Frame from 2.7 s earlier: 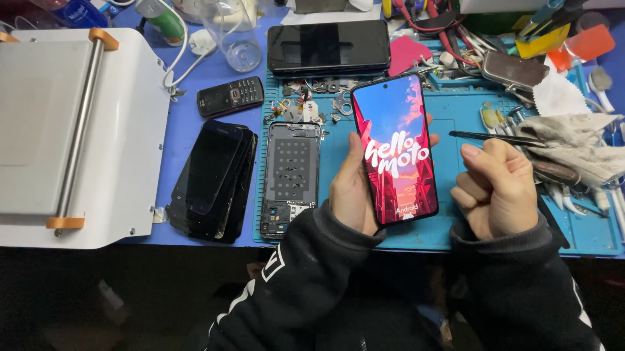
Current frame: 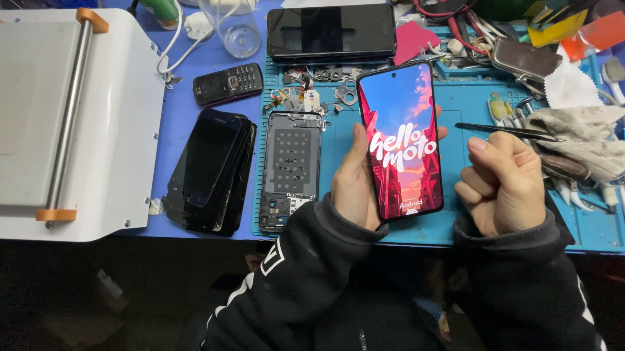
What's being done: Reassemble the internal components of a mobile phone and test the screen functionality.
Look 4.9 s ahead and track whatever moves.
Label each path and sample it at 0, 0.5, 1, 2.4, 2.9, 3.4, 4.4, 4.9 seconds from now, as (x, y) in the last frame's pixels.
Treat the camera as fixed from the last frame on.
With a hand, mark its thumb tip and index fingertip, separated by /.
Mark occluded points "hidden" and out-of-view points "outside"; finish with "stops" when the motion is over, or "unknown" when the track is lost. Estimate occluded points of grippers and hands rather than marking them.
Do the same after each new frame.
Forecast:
left hand: (353, 119)/(417, 101) (353, 120)/(417, 102) (352, 119)/(416, 101) (352, 118)/(415, 100) (352, 121)/(415, 104) (348, 124)/(406, 122) stops

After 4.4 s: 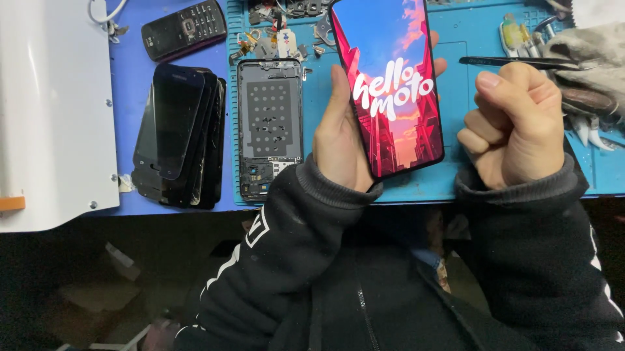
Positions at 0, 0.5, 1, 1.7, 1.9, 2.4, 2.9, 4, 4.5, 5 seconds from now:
left hand: (329, 63)/(405, 51) (329, 64)/(409, 49) (331, 64)/(407, 45) (334, 64)/(405, 39) (335, 65)/(405, 39) (333, 63)/(405, 43) (333, 65)/(407, 40) stops

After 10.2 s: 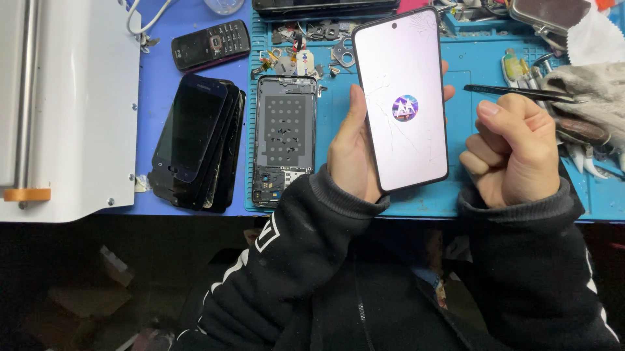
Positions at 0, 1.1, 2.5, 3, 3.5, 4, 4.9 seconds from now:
right hand: (486, 105)/(523, 139) (487, 106)/(524, 141) (487, 107)/(523, 139) (484, 107)/(519, 140) (471, 110)/(506, 145) (479, 107)/(506, 143) (489, 109)/(525, 142)

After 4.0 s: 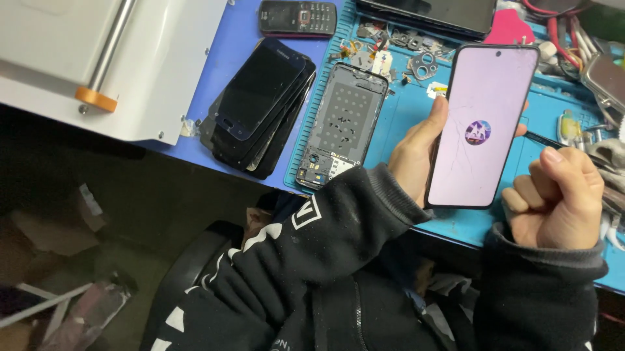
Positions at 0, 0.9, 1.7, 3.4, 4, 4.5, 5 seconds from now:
left hand: (440, 94)/(504, 104) (448, 94)/(511, 92) (447, 94)/(508, 93) (446, 94)/(509, 99) stops
right hand: (549, 153)/(565, 193) (557, 158)/(582, 197) stops

